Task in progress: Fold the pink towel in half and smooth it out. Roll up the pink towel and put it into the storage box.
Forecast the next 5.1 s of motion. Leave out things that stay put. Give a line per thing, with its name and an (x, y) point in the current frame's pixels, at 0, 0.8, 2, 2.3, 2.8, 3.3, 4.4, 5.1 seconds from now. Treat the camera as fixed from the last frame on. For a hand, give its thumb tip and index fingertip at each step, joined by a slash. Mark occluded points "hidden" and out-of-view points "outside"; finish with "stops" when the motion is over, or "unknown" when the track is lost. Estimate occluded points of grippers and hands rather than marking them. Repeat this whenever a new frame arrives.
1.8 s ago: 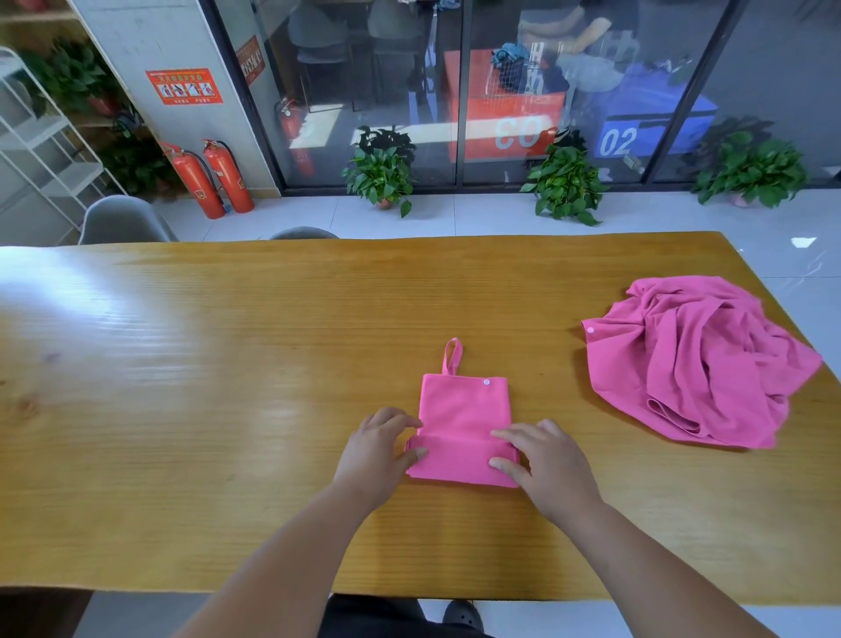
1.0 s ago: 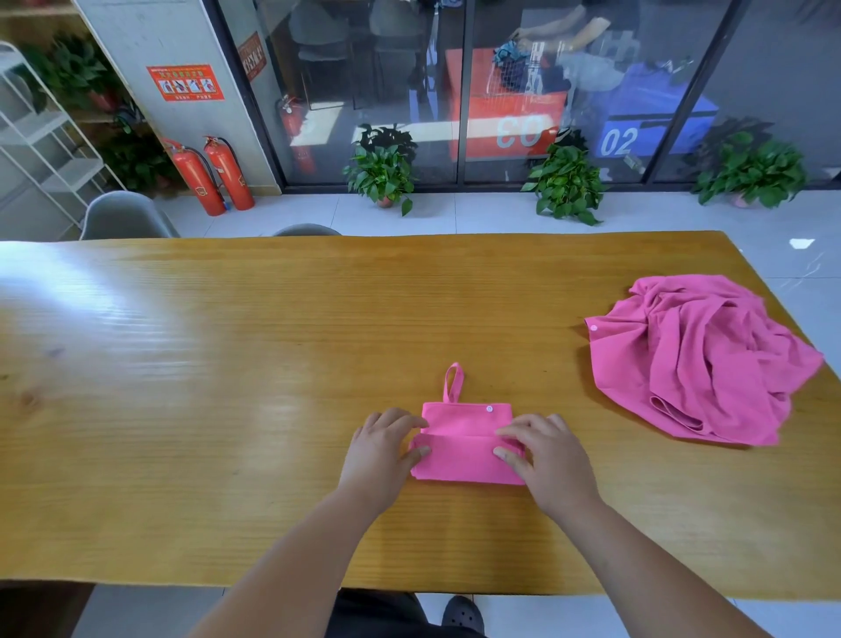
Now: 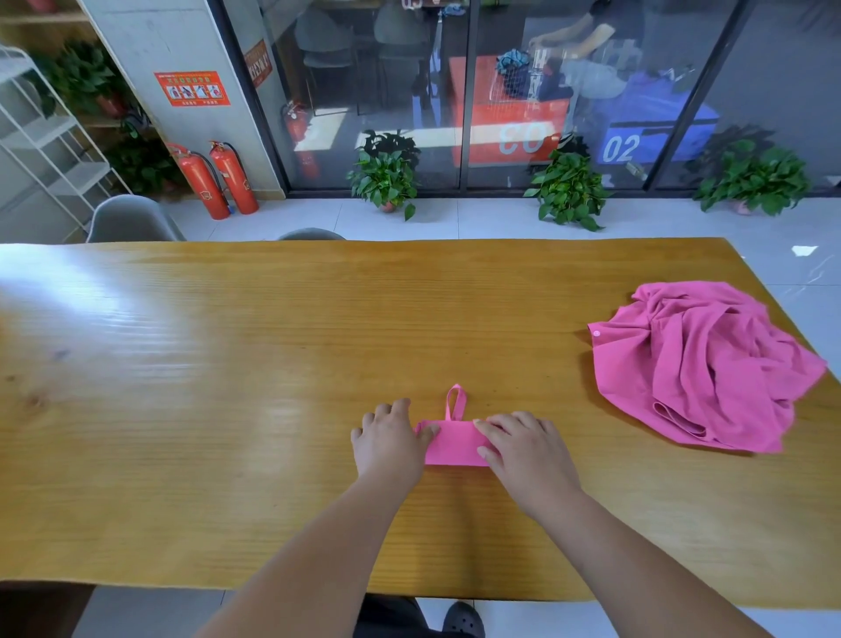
pink towel with strap: (459, 443) (437, 456) (363, 404) (292, 412) (116, 492) outside outside outside
left hand: (434, 419)/(405, 397) (447, 449)/(422, 412) (384, 404)/(351, 388) (302, 415)/(279, 392) (91, 535)/(64, 443) outside outside outside
right hand: (481, 444)/(477, 420) (474, 446)/(480, 422) (419, 402)/(411, 384) (343, 368)/(333, 354) (179, 386)/(158, 363) outside outside outside

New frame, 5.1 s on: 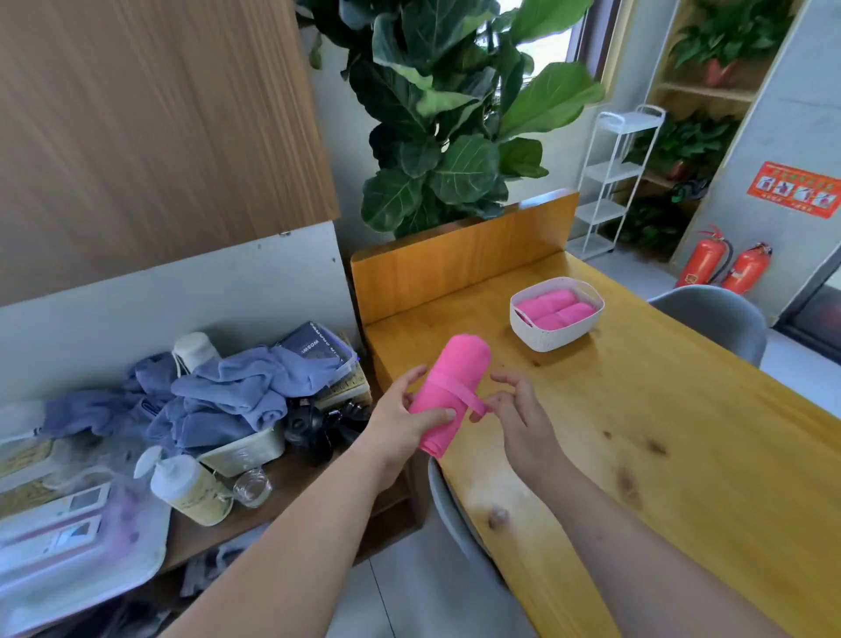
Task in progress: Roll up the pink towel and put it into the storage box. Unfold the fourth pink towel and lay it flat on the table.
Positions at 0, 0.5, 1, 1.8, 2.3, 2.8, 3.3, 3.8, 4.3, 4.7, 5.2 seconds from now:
pink towel with strap: (451, 392) (499, 344) (542, 318) (561, 306) (562, 312) (561, 292) (557, 299) (557, 299) hidden hidden hidden
left hand: (456, 419)/(428, 369) (506, 348)/(493, 338) (535, 305)/(533, 288) (552, 296)/(563, 275) (549, 302)/(564, 284) (564, 294)/(572, 281) (645, 392)/(656, 368) outside outside unknown
right hand: (501, 404)/(488, 395) (498, 339)/(526, 312) (532, 327)/(564, 298) (545, 304)/(577, 286) (544, 312)/(577, 294) (575, 297)/(602, 295) (672, 404)/(715, 415) outside unknown

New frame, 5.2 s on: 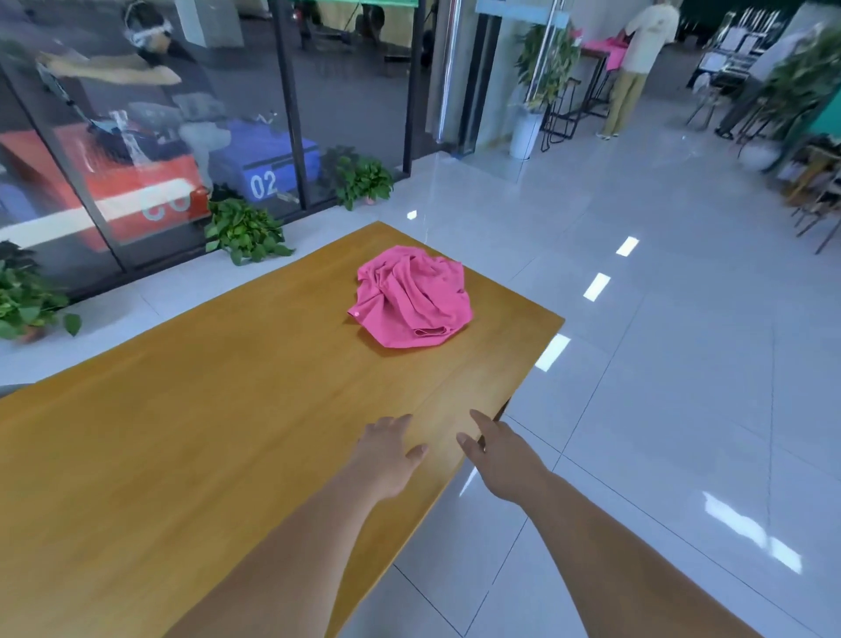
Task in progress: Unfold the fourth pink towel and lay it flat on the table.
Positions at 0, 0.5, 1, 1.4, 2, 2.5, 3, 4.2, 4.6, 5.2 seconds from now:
pink towel with strap: (411, 297) (411, 297) (411, 297) (415, 293) (392, 320) (339, 386) (244, 492) (217, 515) (217, 527) (208, 540)
left hand: (424, 442)/(407, 409) (416, 377)/(398, 354) (414, 327)/(392, 306) (421, 324)/(393, 301) (399, 347)/(363, 327) (338, 398)/(303, 368) (234, 522)/(182, 481) (145, 442)/(114, 414) (239, 515)/(215, 472) (196, 475)/(203, 465)
right hand: (461, 432)/(473, 410) (450, 361)/(457, 341) (443, 302)/(445, 277) (432, 302)/(426, 256) (413, 338)/(395, 297) (370, 403)/(337, 356) (284, 501)/(230, 456) (267, 339)/(285, 352) (340, 409)/(305, 392) (329, 429)/(328, 428)

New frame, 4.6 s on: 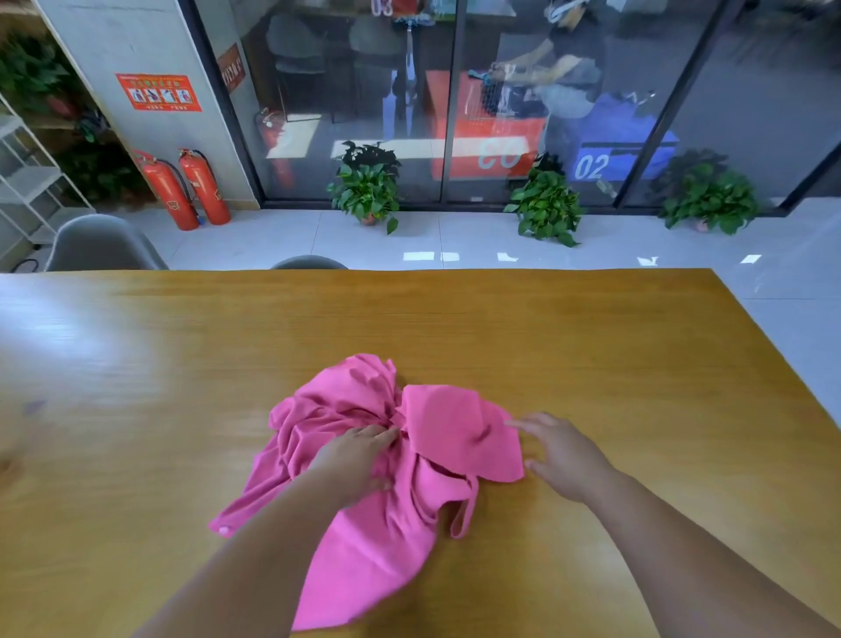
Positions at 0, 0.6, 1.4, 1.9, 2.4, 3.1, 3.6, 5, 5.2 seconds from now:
pink towel with strap: (374, 471) (365, 474) (391, 400) (374, 419) (397, 394) (381, 380) (385, 365) (376, 368) (343, 369)
left hand: (392, 482)/(399, 429) (385, 427)/(394, 420) (361, 309)/(360, 282) (412, 396)/(402, 368) (363, 352)/(373, 326) (351, 385)/(347, 385) (369, 362)/(369, 328) (285, 443)/(289, 443) (208, 389)/(221, 384)
right hand: (528, 466)/(507, 422) (505, 473)/(504, 470) (522, 295)/(528, 286) (451, 397)/(453, 387) (511, 354)/(519, 344) (483, 364)/(472, 354) (490, 356)/(508, 329) (482, 412)/(472, 404) (524, 385)/(512, 373)

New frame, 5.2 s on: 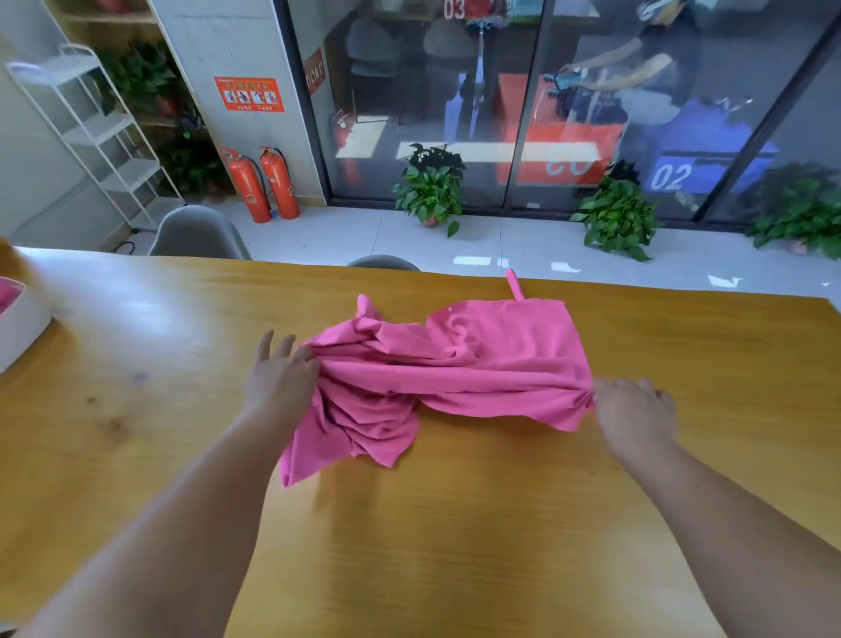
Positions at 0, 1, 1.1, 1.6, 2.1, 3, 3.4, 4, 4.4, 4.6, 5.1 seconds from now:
pink towel with strap: (427, 372) (417, 406) (418, 409) (441, 431) (484, 480) (530, 542) (522, 519) (476, 432) (473, 400) (480, 390) (507, 363)
left hand: (298, 378)/(308, 374) (405, 539)/(426, 501) (443, 556)/(468, 508) (468, 579)/(462, 575) (513, 577)/(520, 597) outside/(544, 621) (545, 585)/(530, 537) (473, 419)/(458, 386) (460, 374)/(438, 355) (478, 383)/(462, 363) (482, 306)/(461, 301)
right hand: (616, 408)/(600, 394) (537, 545)/(536, 542) (546, 549)/(540, 550) (590, 607)/(592, 556) (615, 593)/(615, 560) outside (644, 599)/(665, 580) (589, 424)/(609, 398) (606, 364)/(638, 367) (565, 363)/(581, 343) (591, 332)/(609, 312)

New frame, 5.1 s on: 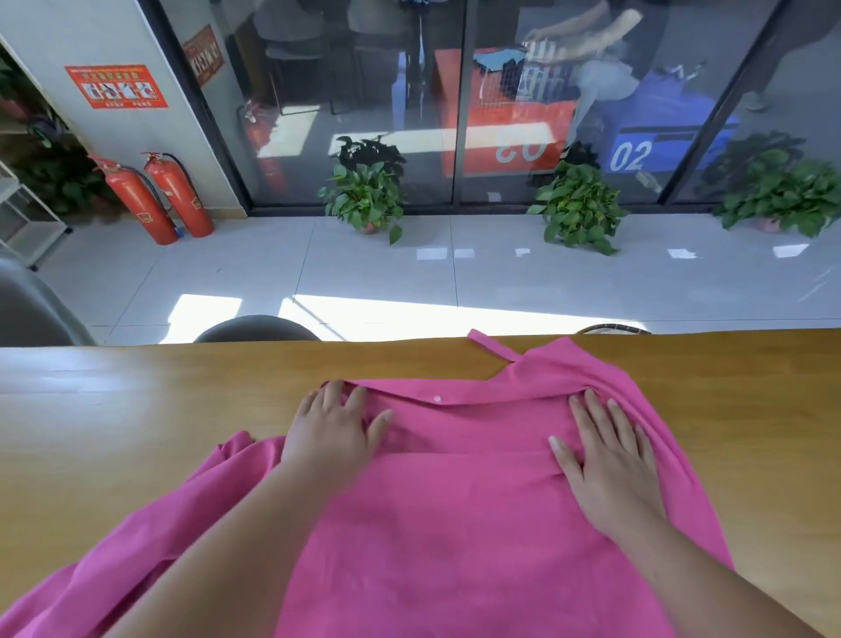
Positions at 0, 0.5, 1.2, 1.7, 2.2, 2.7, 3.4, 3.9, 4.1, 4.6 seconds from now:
pink towel with strap: (427, 520) (444, 450) (414, 504) outside outside outside outside outside outside outside
left hand: (387, 408)/(363, 389) (391, 363)/(382, 330) (408, 473)/(393, 425) outside outside outside outside outside outside outside
right hand: (560, 436)/(584, 393) (559, 389)/(578, 351) (559, 440)/(584, 409) outside outside outside outside outside outside outside

